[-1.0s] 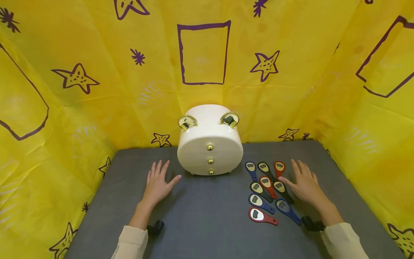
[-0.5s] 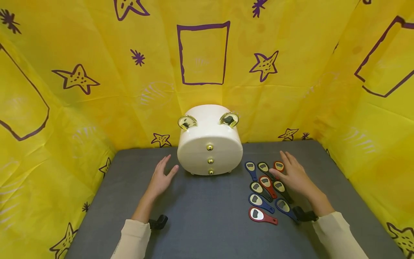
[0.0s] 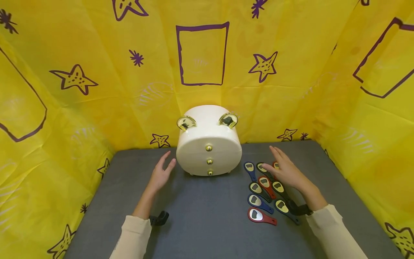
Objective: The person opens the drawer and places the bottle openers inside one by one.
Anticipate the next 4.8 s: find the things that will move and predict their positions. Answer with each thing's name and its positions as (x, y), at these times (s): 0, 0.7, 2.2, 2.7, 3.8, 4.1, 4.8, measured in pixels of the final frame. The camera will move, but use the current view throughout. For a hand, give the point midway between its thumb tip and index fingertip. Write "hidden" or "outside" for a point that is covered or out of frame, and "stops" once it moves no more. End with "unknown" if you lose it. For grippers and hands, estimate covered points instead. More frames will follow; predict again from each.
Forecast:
cream top drawer with gold knob: (208, 146) (208, 146) (208, 146) (208, 146) (210, 164) stops
left hand: (169, 155) (172, 148) (175, 142) stops
right hand: (265, 156) (251, 150) (207, 153) (205, 151) (205, 175) (206, 179) (221, 187)

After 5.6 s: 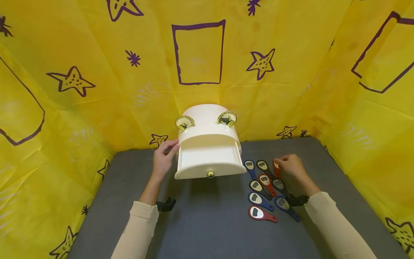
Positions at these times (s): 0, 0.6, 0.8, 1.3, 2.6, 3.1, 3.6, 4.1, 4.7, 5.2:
red bottle opener: (277, 168) (277, 166) (277, 166) (278, 165) (258, 122) (235, 120) (210, 133) (196, 151) (193, 156) (193, 156)
right hand: (275, 164) (279, 170) (281, 171) (281, 171) (261, 127) (237, 125) (212, 139) (199, 155) (197, 150) (227, 141)

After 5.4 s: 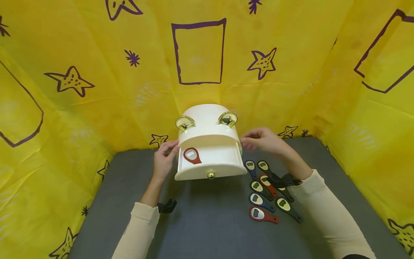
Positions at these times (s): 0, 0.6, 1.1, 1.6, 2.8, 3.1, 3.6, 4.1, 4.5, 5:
black bottle opener: (265, 168) (265, 168) (265, 168) (265, 169) (263, 168) (264, 168) (266, 167) (270, 160) (272, 151) (270, 138)
right hand: (240, 142) (261, 153) (267, 167) (270, 176) (267, 174) (268, 174) (271, 173) (273, 164) (274, 154) (273, 141)

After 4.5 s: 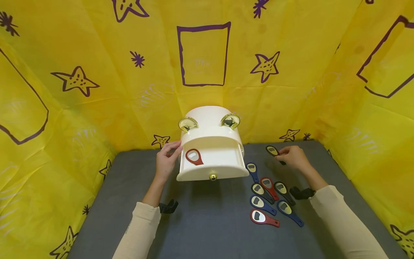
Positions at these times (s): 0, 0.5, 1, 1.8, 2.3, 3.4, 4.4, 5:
black bottle opener: (275, 153) (273, 140) (265, 133) (255, 130) (245, 128) (221, 141) (211, 153) (211, 155)
right hand: (276, 156) (275, 143) (268, 138) (257, 135) (248, 134) (224, 146) (214, 157) (232, 150)

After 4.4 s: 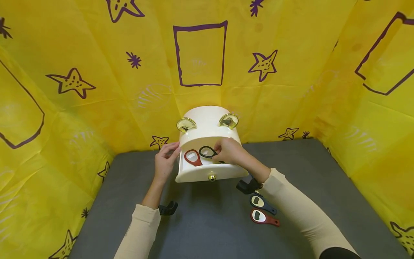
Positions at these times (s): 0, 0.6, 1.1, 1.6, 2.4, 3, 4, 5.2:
blue bottle opener: (288, 211) (288, 211) (288, 211) (288, 211) (288, 211) (287, 210) (287, 212) (292, 187)
right hand: (212, 158) (230, 150) (253, 155) (266, 169) unknown

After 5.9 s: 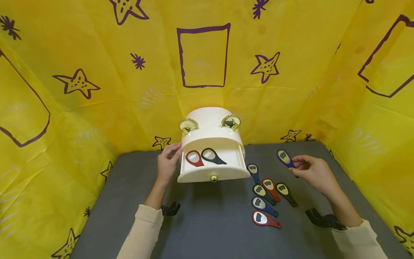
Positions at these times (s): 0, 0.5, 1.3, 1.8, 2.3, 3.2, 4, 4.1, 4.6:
blue bottle opener: (287, 160) (269, 148) (243, 145) (230, 150) (229, 151) (229, 155) stops
right hand: (290, 167) (273, 155) (248, 152) (234, 155) (231, 157) (230, 156) (234, 167) (232, 171) (213, 186)

